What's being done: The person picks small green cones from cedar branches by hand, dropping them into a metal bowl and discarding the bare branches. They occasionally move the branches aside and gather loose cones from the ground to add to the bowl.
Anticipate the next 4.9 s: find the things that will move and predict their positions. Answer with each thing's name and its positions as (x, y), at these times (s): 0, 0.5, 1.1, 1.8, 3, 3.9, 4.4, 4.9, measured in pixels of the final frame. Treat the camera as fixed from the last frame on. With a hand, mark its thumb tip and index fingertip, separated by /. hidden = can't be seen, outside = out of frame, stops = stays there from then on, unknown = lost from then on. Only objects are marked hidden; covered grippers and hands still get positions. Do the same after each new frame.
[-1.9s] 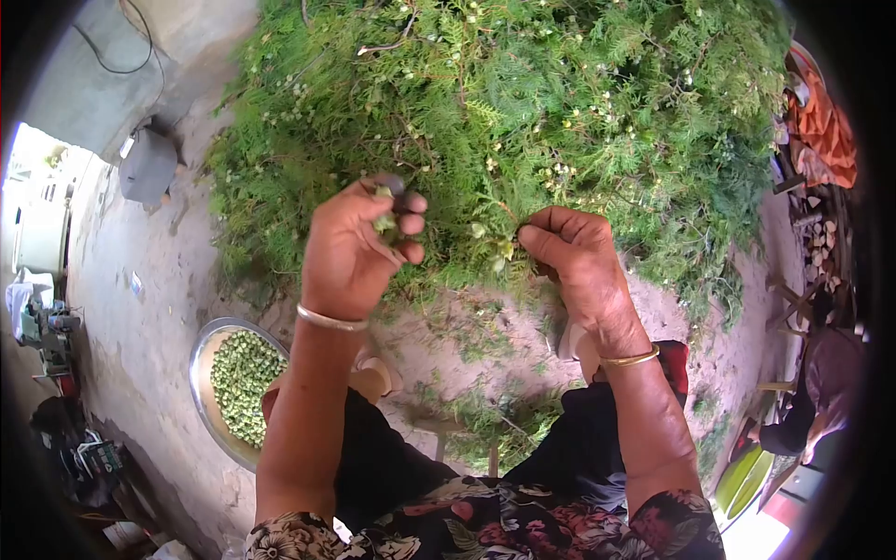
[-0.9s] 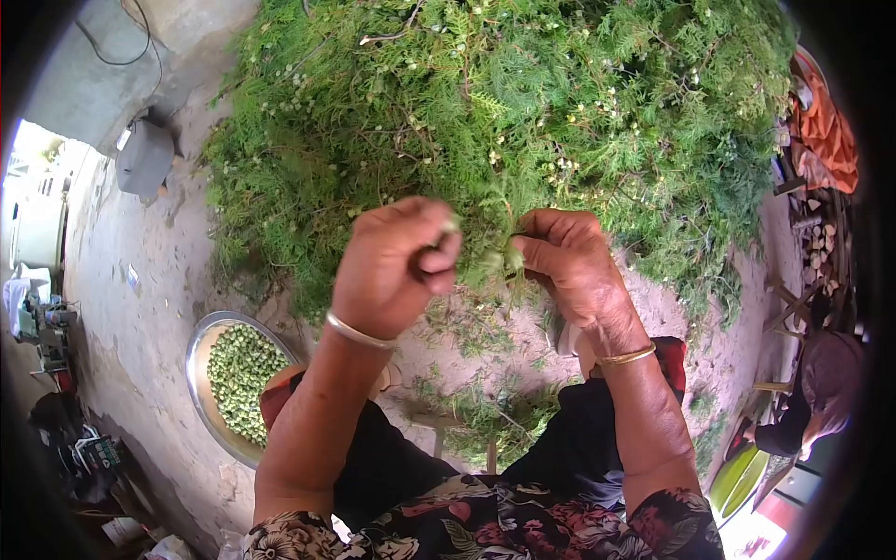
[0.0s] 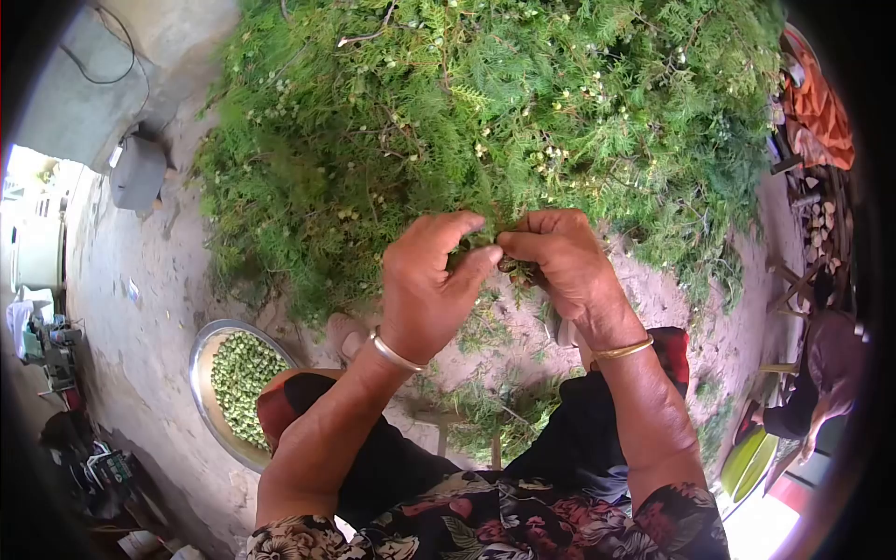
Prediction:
small cedar sprig: (496, 246) (502, 253) (522, 246) (486, 252) hidden hidden hidden hidden
handful of green cones: hidden hidden (421, 243) (448, 243) (433, 241) (469, 278) (461, 270) (453, 262)
left hand: (487, 252)/(479, 223) (494, 250)/(487, 231) (413, 213)/(444, 208) (474, 236)/(478, 229) (399, 187)/(443, 198) (503, 304)/(499, 299) (502, 289)/(499, 291) (432, 218)/(470, 231)
right hand: (502, 238)/(501, 247) (507, 242)/(507, 251) (524, 222)/(522, 229) (494, 238)/(488, 247) (469, 318)/(474, 304) (485, 270)/(493, 264) (498, 244)/(501, 251) (492, 256)/(485, 240)

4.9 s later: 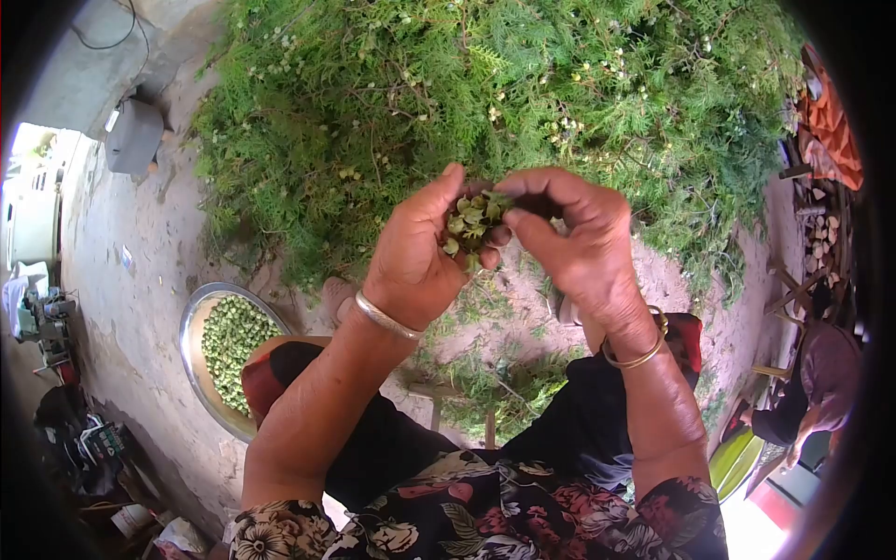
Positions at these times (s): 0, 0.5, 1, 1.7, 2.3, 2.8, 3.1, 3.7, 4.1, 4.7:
left hand: (450, 171)/(491, 188) (447, 174)/(485, 188) (478, 215)/(481, 220) (168, 328)/(170, 321) (207, 386)/(207, 385) (213, 384)/(222, 385) (193, 402)/(206, 397) (295, 479)/(280, 464) (522, 522)/(527, 526) (587, 535)/(602, 540)
right hand: (518, 215)/(511, 198) (498, 237)/(496, 224) (501, 205)/(504, 214) (502, 308)/(494, 263) (498, 261)/(506, 226) (248, 435)/(258, 355) (340, 330)/(294, 325) (438, 336)/(272, 348) (700, 409)/(436, 431) (744, 477)/(583, 480)

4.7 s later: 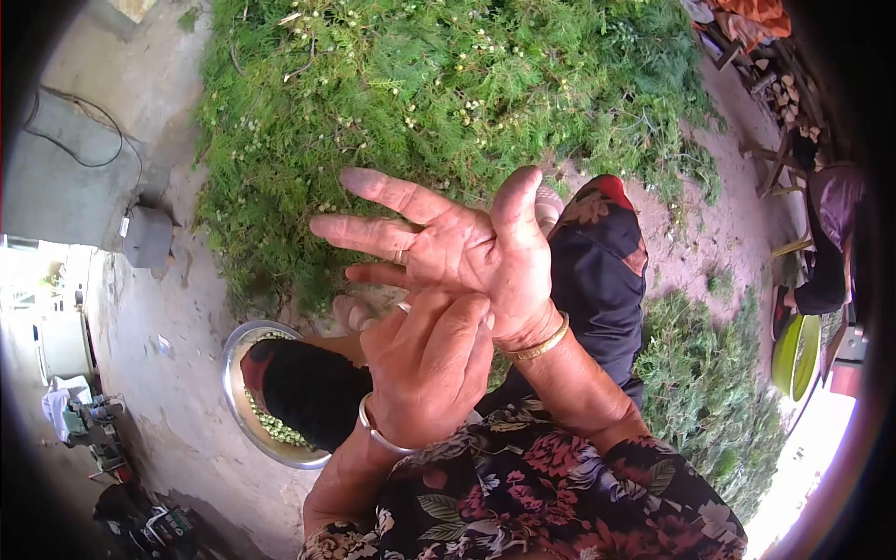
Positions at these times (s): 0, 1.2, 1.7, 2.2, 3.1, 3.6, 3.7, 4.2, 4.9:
long forked cedar branch: hidden hidden hidden hidden hidden hidden hidden (367, 168) (338, 167)
left hand: (480, 316)/(477, 300) (389, 221)/(395, 228) (447, 258)/(442, 256) (452, 247)/(454, 248) (294, 314)/(290, 304) (391, 206)/(378, 201) (393, 195)/(380, 192) (386, 205)/(390, 212) (314, 189)/(349, 193)
right hand: (545, 161)/(352, 183) (544, 68)/(457, 112) (500, 94)/(483, 116) (508, 89)/(490, 114) (448, 108)/(450, 124) (437, 111)/(443, 128) (438, 110)/(443, 127) (426, 133)/(436, 148) (379, 204)/(381, 208)

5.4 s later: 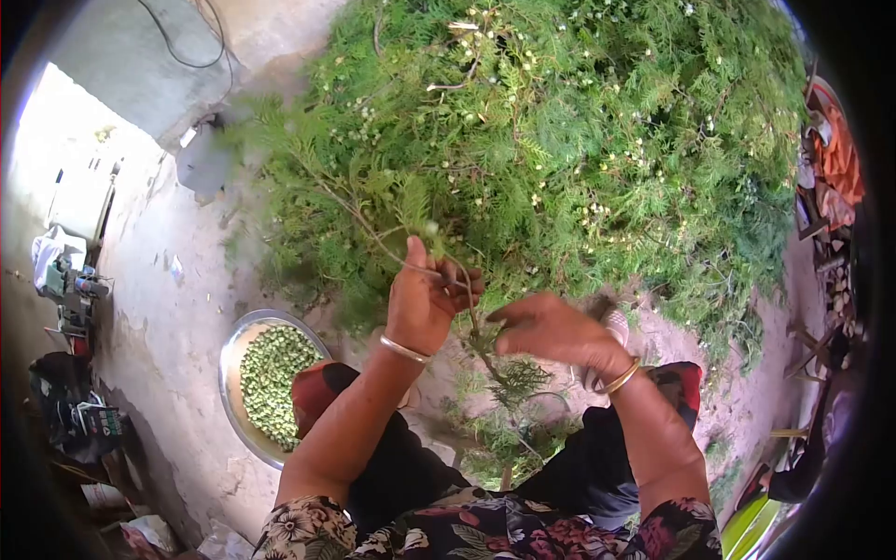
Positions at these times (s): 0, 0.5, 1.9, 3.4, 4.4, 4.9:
long forked cedar branch: (420, 259) (473, 282) (485, 286) (424, 270) (459, 273) (454, 260)
left hand: (414, 240)/(447, 274) (478, 266)/(500, 285) (489, 272)/(496, 292) (412, 228)/(427, 263) (486, 276)/(495, 287) (482, 279)/(482, 284)
right hand: (496, 342)/(495, 317) (514, 275)/(503, 265) (528, 290)/(514, 295) (521, 257)/(505, 256) (498, 298)/(494, 278) (573, 243)/(556, 245)

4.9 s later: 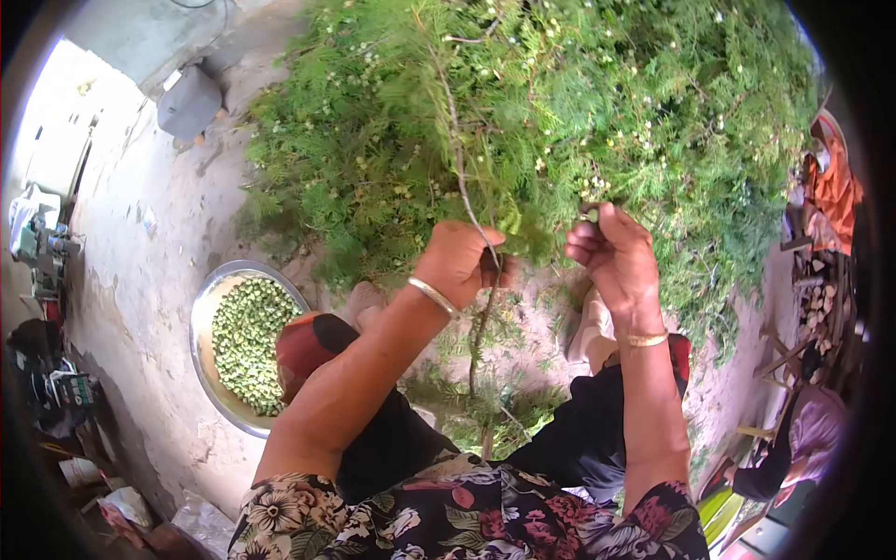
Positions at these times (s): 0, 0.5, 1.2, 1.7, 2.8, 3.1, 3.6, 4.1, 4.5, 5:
long forked cedar branch: (472, 210) (466, 185) (507, 148) (609, 167) (476, 196) (494, 206) (497, 210) (504, 214) (496, 213) (496, 209)
handful of green cones: (591, 216) hidden hidden hidden hidden hidden (656, 205) (587, 218) (642, 202) (594, 211)
left hand: (501, 233)/(500, 239) (488, 233)/(483, 241) (530, 275)/(521, 267) (536, 290)/(531, 277) (471, 237)/(473, 216) (477, 264)/(503, 242) (484, 275)/(491, 243) (491, 271)/(513, 250) (472, 273)/(493, 247) (495, 255)/(509, 236)
right hand: (603, 206)/(585, 206) (396, 303)/(407, 250) (533, 165)/(507, 180) (580, 170)/(564, 175) (576, 205)/(588, 192) (579, 202)/(593, 202) (665, 176)/(649, 182) (571, 222)/(586, 220) (639, 183)/(626, 184) (602, 199)/(579, 192)

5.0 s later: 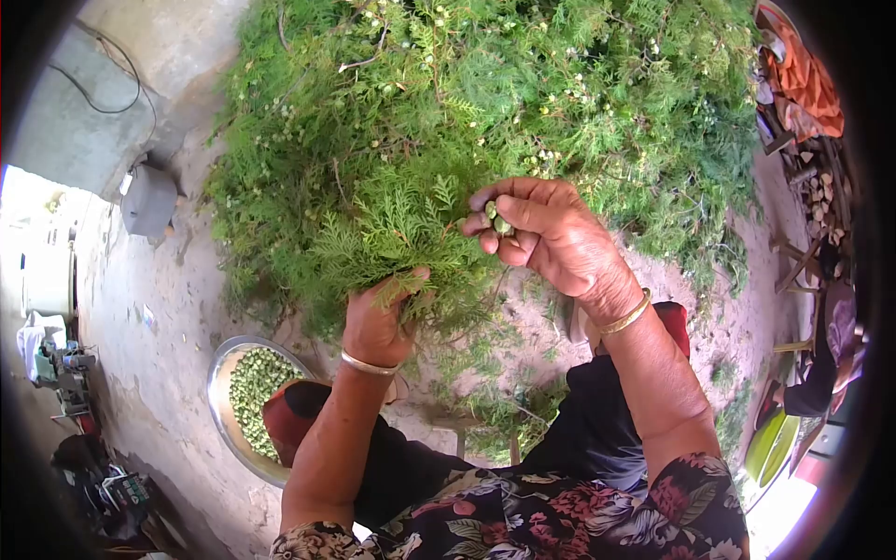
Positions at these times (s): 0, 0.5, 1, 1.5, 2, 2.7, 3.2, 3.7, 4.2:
handful of green cones: (498, 218) (505, 220) (512, 222) hidden hidden hidden hidden hidden (499, 272)
left hand: (422, 290)/(425, 269) (449, 273)/(431, 249) (440, 270)/(438, 246) (448, 286)/(450, 264) (407, 258)/(418, 245) (397, 256)/(399, 242) (434, 308)/(438, 268) (400, 261)/(417, 250) (411, 251)/(410, 231)
right hand: (502, 202)/(477, 203) (455, 249)/(452, 249) (499, 204)/(494, 212) (469, 225)/(486, 232) (494, 206)/(490, 206) (502, 194)/(498, 210) (471, 226)/(478, 201) (461, 294)/(452, 275) (453, 276)/(461, 265)

